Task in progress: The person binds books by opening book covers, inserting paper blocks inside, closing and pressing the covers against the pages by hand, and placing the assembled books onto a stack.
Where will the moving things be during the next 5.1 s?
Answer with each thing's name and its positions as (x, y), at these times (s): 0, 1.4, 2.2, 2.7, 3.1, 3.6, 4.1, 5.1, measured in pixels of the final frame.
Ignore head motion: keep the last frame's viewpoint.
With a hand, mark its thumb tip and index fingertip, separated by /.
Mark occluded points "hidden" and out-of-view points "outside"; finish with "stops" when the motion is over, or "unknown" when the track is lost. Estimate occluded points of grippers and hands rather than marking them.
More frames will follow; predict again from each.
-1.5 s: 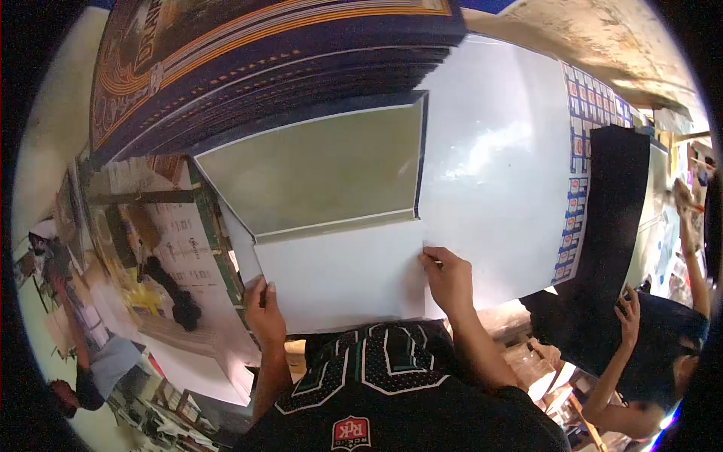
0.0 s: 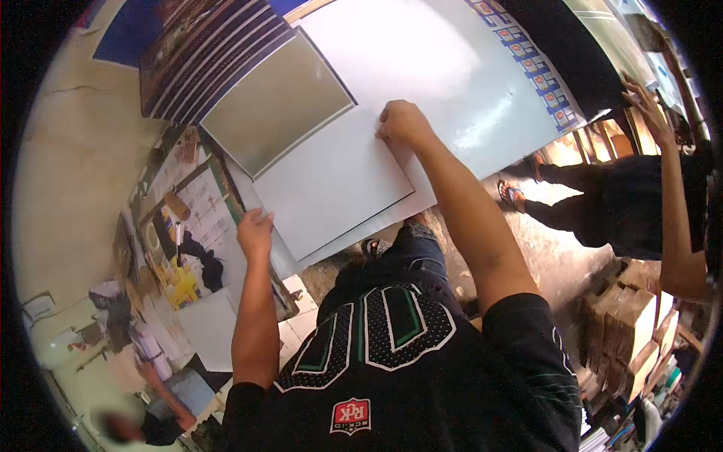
navy illustrated hardcover book cover: (300, 138) (300, 138) (300, 138) (298, 141) (344, 138) (366, 134) (375, 128) (325, 195)
white paper block: (333, 186) (302, 201) (310, 193) (316, 191) (316, 199) (316, 184) (315, 186) (306, 237)
left hand: (272, 212)/(262, 207) (241, 223)/(238, 217) (339, 241)/(318, 217) (325, 246)/(309, 224) (309, 245)/(298, 216) (345, 165)/(313, 144) (340, 167)/(317, 150) (301, 251)/(293, 244)
right hand: (383, 130)/(388, 119) (330, 228)/(324, 208) (315, 49)/(336, 20) (305, 60)/(309, 47) (437, 49)/(433, 51) (361, 30)/(348, 70) (362, 46)/(354, 82) (295, 248)/(275, 195)

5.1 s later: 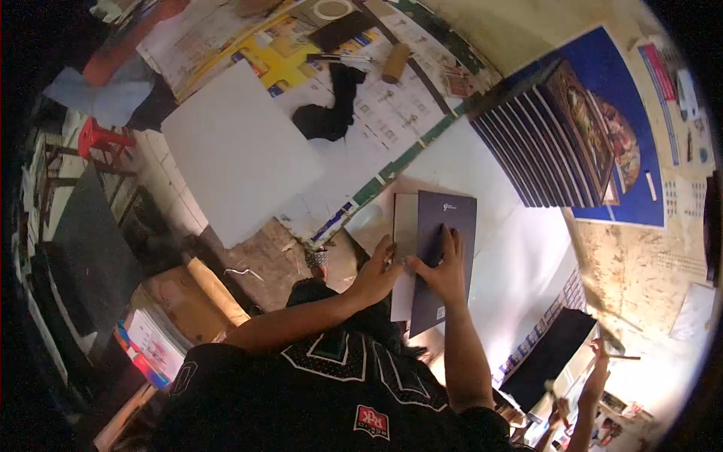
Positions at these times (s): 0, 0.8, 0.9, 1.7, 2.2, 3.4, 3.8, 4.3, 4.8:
navy illustrated hardcover book cover: (443, 260) (433, 255) (433, 255) (433, 256) (471, 265) (446, 243) (620, 181) (668, 154) (606, 163)
left hand: (402, 259)/(388, 233) (390, 246)/(382, 235) (391, 251)/(383, 238) (406, 298)/(386, 300) (437, 313)/(444, 306) (392, 260)/(389, 258) (427, 247)/(425, 232) (404, 219)/(402, 215) (417, 218)/(417, 215)

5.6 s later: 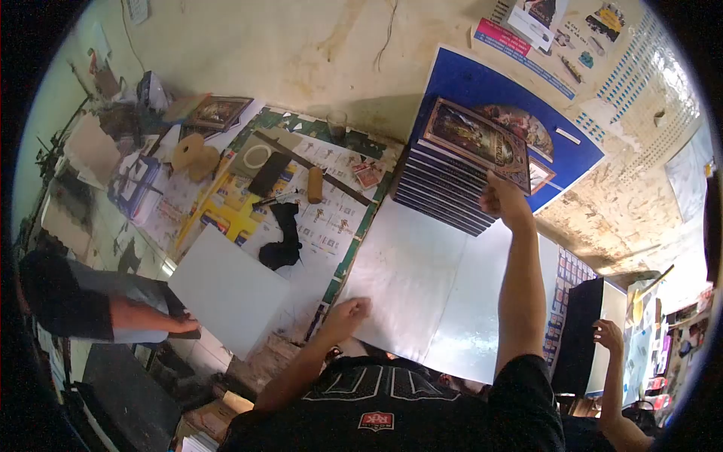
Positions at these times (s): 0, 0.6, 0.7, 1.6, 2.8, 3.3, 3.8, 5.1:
navy illustrated hardcover book cover: (610, 333) (610, 333) (610, 333) (610, 333) (610, 333) (610, 333) (610, 333) (492, 315)
black cloth rag: (281, 241) (283, 230) (299, 215) (368, 166) (541, 185) (525, 197) (333, 248) (281, 242)
left hand: (367, 305)/(367, 299) (300, 228)/(287, 222) (303, 220)/(299, 217) (367, 159)/(362, 154) (449, 115)/(421, 92) (470, 118)/(449, 95) (329, 245)/(325, 238) (468, 275)/(467, 281)
right hand: (492, 168)/(487, 184) (454, 288)/(453, 287) (469, 266)/(468, 264) (513, 170)/(518, 160) (544, 157)/(540, 164) (530, 186)/(533, 179) (421, 264)/(426, 242) (537, 312)/(538, 309)

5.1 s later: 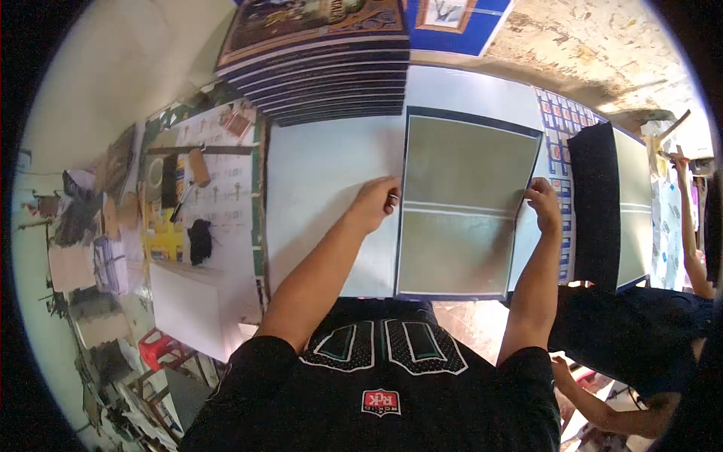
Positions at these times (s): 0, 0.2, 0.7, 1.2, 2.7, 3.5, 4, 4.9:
navy illustrated hardcover book cover: (463, 208) (404, 205) (344, 178) stops
white paper block: (194, 311) (194, 311) (194, 311) (194, 311) (354, 240) (350, 229) stops
left hand: (397, 176)/(399, 183) (339, 183)/(343, 179) (236, 185)/(236, 180) (152, 375)/(158, 367) (279, 222)/(275, 218) (285, 214)/(271, 201) (284, 213)/(268, 200) (284, 212)/(267, 196)
right hand: (526, 188)/(527, 183) (480, 179)/(482, 172) (406, 145)/(412, 137) (234, 343)/(195, 330) (409, 218)/(416, 211) (407, 206)/(414, 202) stops

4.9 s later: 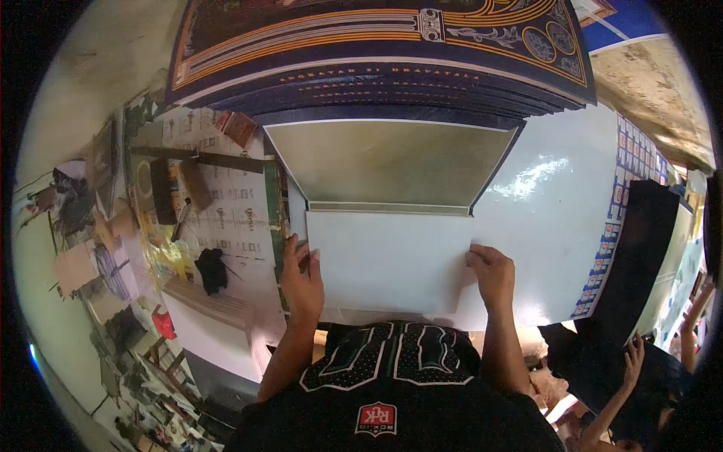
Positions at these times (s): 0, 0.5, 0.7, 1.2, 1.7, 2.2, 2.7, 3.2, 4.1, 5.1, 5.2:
navy illustrated hardcover book cover: (390, 203) (390, 203) (390, 203) (390, 203) (390, 203) (390, 203) (390, 203) (390, 203) (390, 203) (462, 271) (466, 283)
white paper block: (390, 262) (389, 261) (387, 258) (388, 249) (390, 254) (387, 250) (386, 248) (396, 267) (366, 270) (400, 281) (400, 282)
left hand: (315, 252)/(290, 231) (311, 249)/(295, 227) (313, 249)/(296, 227) (313, 240)/(295, 219) (315, 251)/(291, 225) (311, 244)/(281, 220) (308, 242)/(287, 221) (340, 260)/(325, 235) (383, 290)/(364, 260) (351, 313)/(371, 294) (348, 312)/(371, 296)
right hand: (471, 254)/(473, 246) (473, 253)/(477, 241) (475, 253)/(479, 241) (480, 254)/(483, 240) (473, 271)/(482, 247) (470, 257)/(473, 244) (471, 255)/(473, 244) (466, 286)/(472, 261) (449, 302)/(450, 265) (544, 312)/(559, 306) (532, 335)/(543, 328)

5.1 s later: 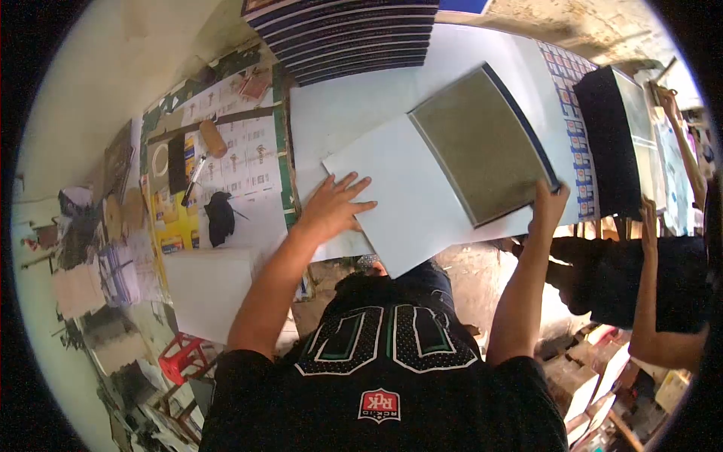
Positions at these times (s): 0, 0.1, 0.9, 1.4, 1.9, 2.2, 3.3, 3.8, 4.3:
navy illustrated hardcover book cover: (450, 167) (457, 176) (453, 179) (459, 176) (475, 171) (442, 170) (411, 191) stops
left hand: (357, 224)/(372, 197) (354, 223)/(373, 201) (354, 220)/(370, 201) (352, 220)/(369, 203) (364, 214)/(342, 166) (370, 213)/(347, 171) (347, 192)/(340, 173) (352, 198)/(347, 174) (291, 178)/(255, 167)
right hand: (538, 176)/(551, 176) (540, 202)/(549, 203) (516, 133)/(478, 143) (515, 129)/(479, 138) (499, 127)/(472, 140) (422, 159)/(423, 136) (359, 199)/(373, 161) stops

